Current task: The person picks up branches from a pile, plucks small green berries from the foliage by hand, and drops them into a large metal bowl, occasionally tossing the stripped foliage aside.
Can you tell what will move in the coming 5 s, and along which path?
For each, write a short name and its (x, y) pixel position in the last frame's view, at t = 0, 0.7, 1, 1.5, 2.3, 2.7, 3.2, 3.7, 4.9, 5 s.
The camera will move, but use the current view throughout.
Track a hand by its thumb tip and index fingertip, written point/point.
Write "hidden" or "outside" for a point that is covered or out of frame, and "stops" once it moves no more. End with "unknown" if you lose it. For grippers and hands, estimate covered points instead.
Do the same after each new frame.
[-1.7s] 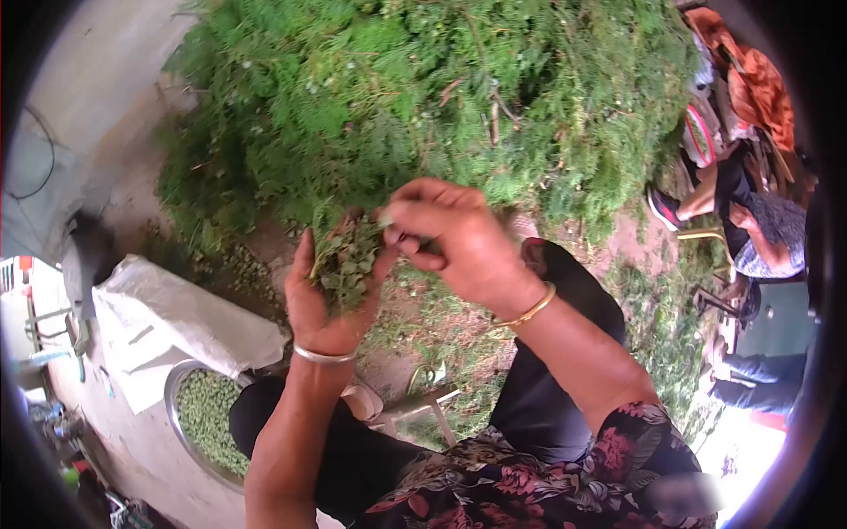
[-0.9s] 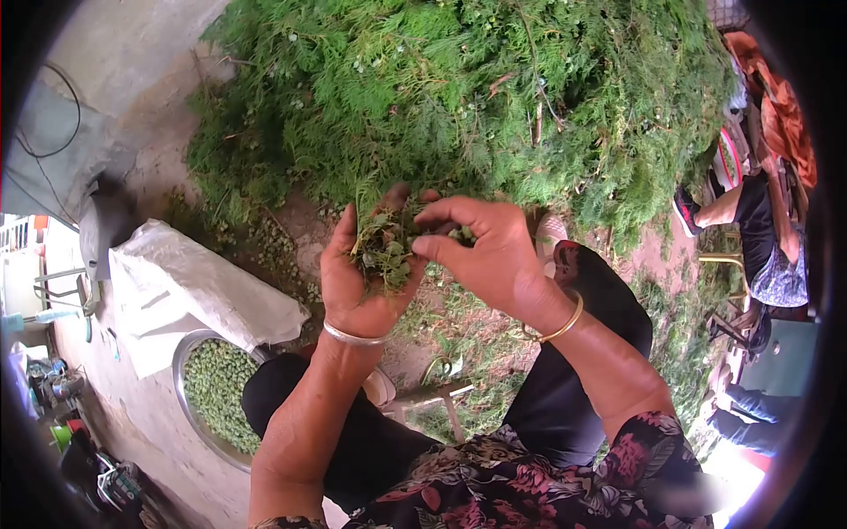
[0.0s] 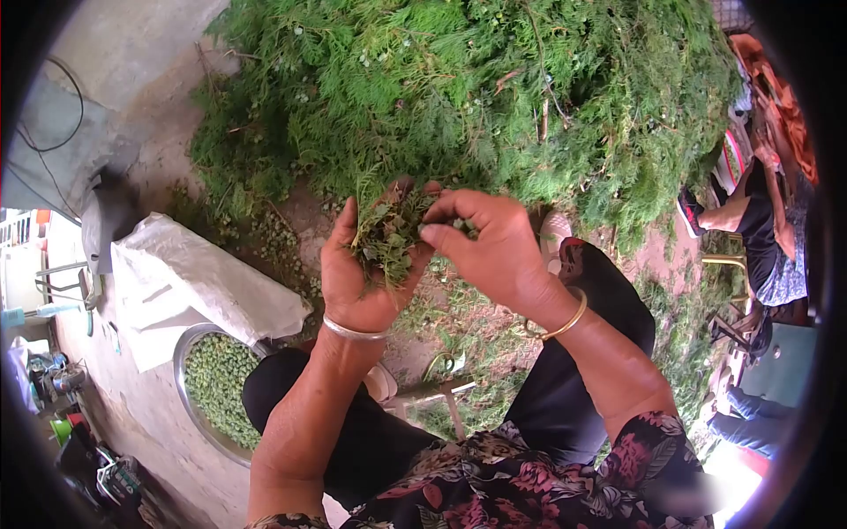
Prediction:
bunch of cypress sprigs with berries: (390, 235) (402, 245) (419, 271) (426, 276) (408, 259) (414, 251) (333, 257) (394, 249) (451, 289) (452, 289)
handful of small green berries: (466, 229) (483, 223) hidden hidden (476, 233) (468, 220) hidden hidden hidden hidden
left hand: (353, 196)/(409, 178) (373, 201)/(432, 205) (395, 214)/(461, 246) (409, 212)/(464, 248) (393, 209)/(420, 221) (395, 207)/(409, 208) (332, 264)/(326, 230) (365, 204)/(393, 214) (466, 259)/(470, 256) (468, 258)/(469, 256)
right hand: (432, 230)/(434, 224) (463, 180)/(455, 192) (451, 212)/(451, 211) (442, 233)/(440, 229) (455, 201)/(456, 213) (481, 184)/(449, 194) (119, 460)/(118, 440) (411, 237)/(395, 199) (476, 244)/(475, 236) (476, 248)/(476, 241)

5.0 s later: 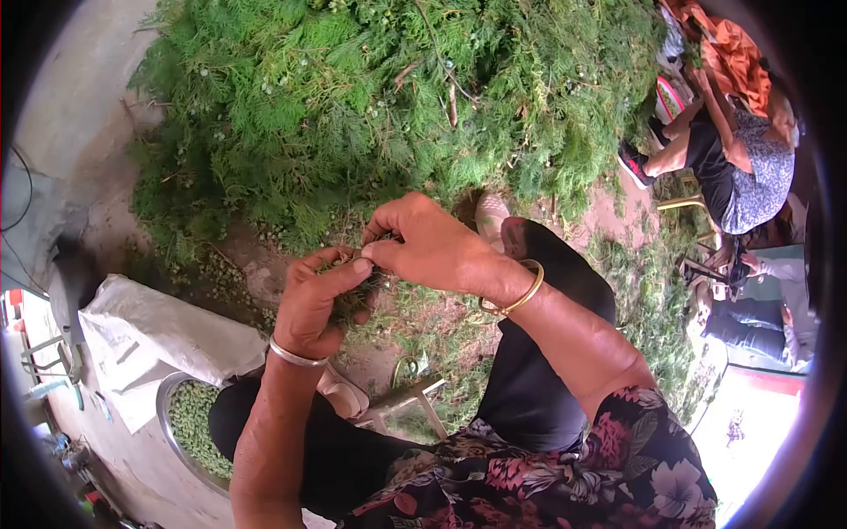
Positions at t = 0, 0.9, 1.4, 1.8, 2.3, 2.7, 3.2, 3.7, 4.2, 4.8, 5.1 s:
bunch of cypress sprigs with berries: (355, 295) (319, 274) (348, 290) (341, 275) (341, 295) (331, 289) (332, 285) (343, 290) (330, 290) (337, 297) (341, 339)
left hand: (362, 262)/(367, 259) (306, 233)/(320, 245) (343, 242)/(356, 255) (307, 223)/(356, 244) (309, 229)/(371, 250) (289, 230)/(356, 258) (284, 229)/(349, 249) (297, 228)/(368, 256) (290, 229)/(357, 260) (308, 236)/(356, 265) (338, 302)/(357, 286)
right hand: (372, 249)/(375, 243) (409, 259)/(417, 254) (369, 257)/(371, 249) (386, 196)/(362, 196) (341, 267)/(334, 256) (343, 231)/(354, 237) (340, 272)/(336, 266) (341, 247)/(345, 253) (382, 223)/(387, 223) (353, 258)/(349, 254) (357, 287)/(346, 289)

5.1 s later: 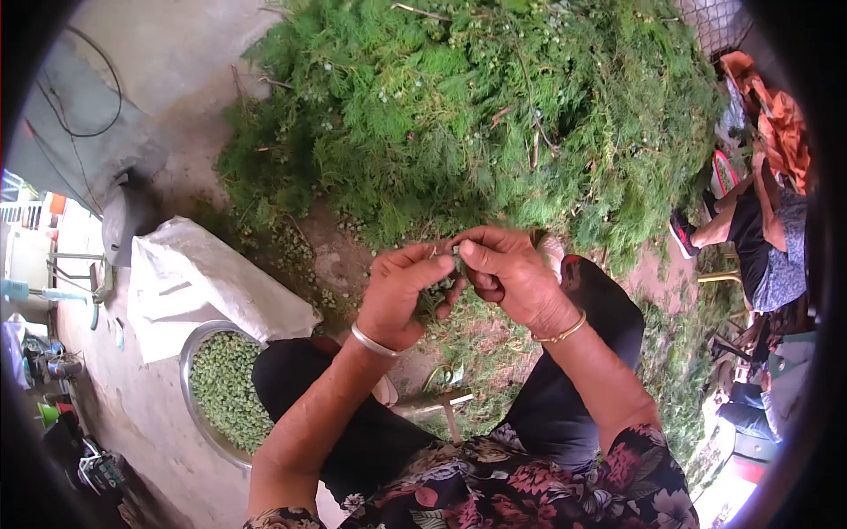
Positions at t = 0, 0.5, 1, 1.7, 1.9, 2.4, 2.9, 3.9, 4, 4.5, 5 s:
bunch of cypress sprigs with berries: (437, 290) (450, 445) (452, 479) (453, 479) (446, 470) (456, 490) (445, 482) (455, 490) (452, 469) (450, 459) (461, 472)
handful of small green berries: hidden (524, 398) (504, 471) hidden hidden hidden hidden (522, 457) (525, 459) hidden hidden
left hand: (446, 257)/(459, 253) (462, 413)/(474, 417) (425, 447)/(478, 442) (452, 450)/(469, 452) (422, 437)/(468, 442) (453, 467)/(479, 462) (446, 453)/(461, 460) (469, 465)/(478, 463) (447, 447)/(472, 445) (441, 431)/(471, 428) (466, 450)/(484, 445)
right hand: (464, 249)/(451, 252) (534, 387)/(520, 389) (474, 476)/(474, 468) (496, 458)/(490, 452) (506, 462)/(499, 460) (471, 471)/(472, 456) (481, 466)/(481, 458) (529, 447)/(514, 451) (537, 445)/(521, 449) (482, 459)/(481, 452) (500, 453)/(491, 455)

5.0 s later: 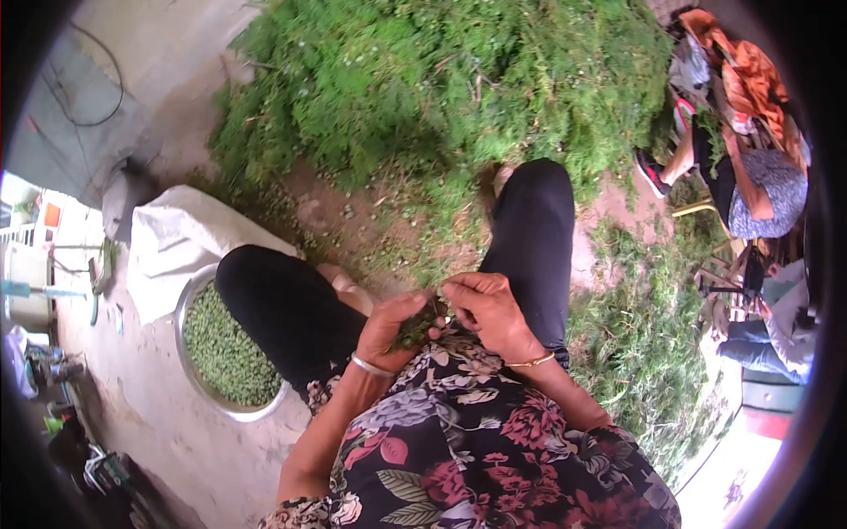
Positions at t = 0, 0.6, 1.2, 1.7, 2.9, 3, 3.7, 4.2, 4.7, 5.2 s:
bunch of cypress sprigs with berries: (417, 325) (415, 320) (402, 315) (401, 313) (409, 317) (409, 317) (407, 318) (403, 317) (421, 330) (404, 323)
handful of small green berries: hidden (468, 314) (445, 323) (444, 306) (473, 300) (473, 301) (469, 302) (467, 308) (466, 315) (465, 321)
left hand: (416, 293)/(436, 294) (395, 286)/(428, 287) (375, 280)/(421, 275) (366, 278)/(417, 270) (397, 285)/(425, 290) (389, 282)/(426, 284) (374, 279)/(429, 281) (373, 278)/(424, 278) (433, 305)/(437, 304) (409, 294)/(411, 296)
right hand: (448, 290)/(441, 296) (459, 281)/(455, 302) (427, 326)/(426, 309) (425, 308)/(428, 299) (468, 284)/(460, 283) (470, 282)/(462, 282) (445, 302)/(446, 293) (449, 301)/(439, 295) stops

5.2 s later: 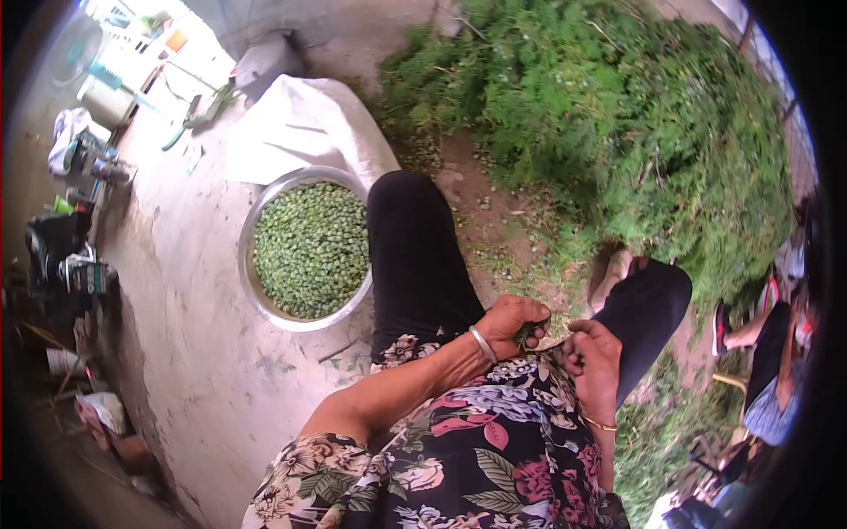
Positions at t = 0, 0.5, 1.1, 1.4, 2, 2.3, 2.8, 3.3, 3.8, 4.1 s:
bunch of cypress sprigs with berries: (528, 332) (515, 316) (502, 304) (518, 317) (528, 332) (528, 341) (526, 333) (525, 313) (532, 313) (539, 302)
handful of small green berries: (578, 358) (371, 220) hidden hidden hidden hidden hidden hidden hidden hidden
handful of small green berries: hidden hidden hidden hidden hidden hidden hidden hidden (550, 332) (576, 330)
left hand: (548, 311)/(547, 314) (527, 293)/(528, 294) (506, 271)/(522, 276) (515, 271)/(546, 303) (534, 292)/(551, 316) (546, 324)/(547, 324) (534, 287)/(551, 318) (511, 269)/(545, 293) (527, 277)/(555, 298) (521, 268)/(556, 286)
right hand: (575, 337)/(569, 332) (420, 143)/(382, 161) (531, 244)/(511, 239) (556, 314)/(560, 303) (549, 324)/(556, 316) (559, 324)/(563, 317) (546, 319)/(550, 310) (578, 326)/(570, 319) (537, 333)/(542, 319) (586, 320)/(578, 310)

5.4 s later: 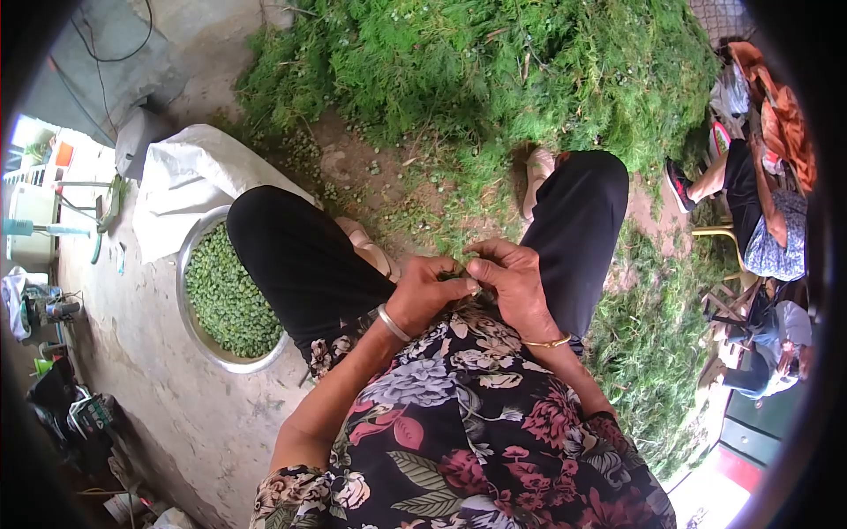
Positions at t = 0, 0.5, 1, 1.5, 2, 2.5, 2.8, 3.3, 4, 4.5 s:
bunch of cypress sprigs with berries: (453, 283) (446, 286) (445, 284) (432, 255) (435, 257) (438, 256) (439, 254) (438, 252) (438, 258) (444, 260)
handful of small green berries: hidden hidden hidden hidden (483, 263) (464, 266) (468, 268) (468, 268) (467, 268) (475, 268)
left hand: (470, 284)/(470, 281) (458, 258)/(462, 268) (453, 260)/(446, 278) (392, 226)/(443, 228) (394, 227)/(455, 233) (398, 226)/(461, 231) (398, 227)/(458, 232) (390, 226)/(452, 231) (425, 234)/(465, 232) (426, 239)/(457, 236)
right hand: (473, 261)/(470, 254) (465, 276)/(467, 262) (468, 276)/(476, 272) (470, 269)/(465, 261) (487, 255)/(478, 252) (443, 274)/(451, 249) (452, 271)/(458, 258) (470, 262)/(463, 253) (448, 271)/(451, 252) (459, 270)/(459, 253)

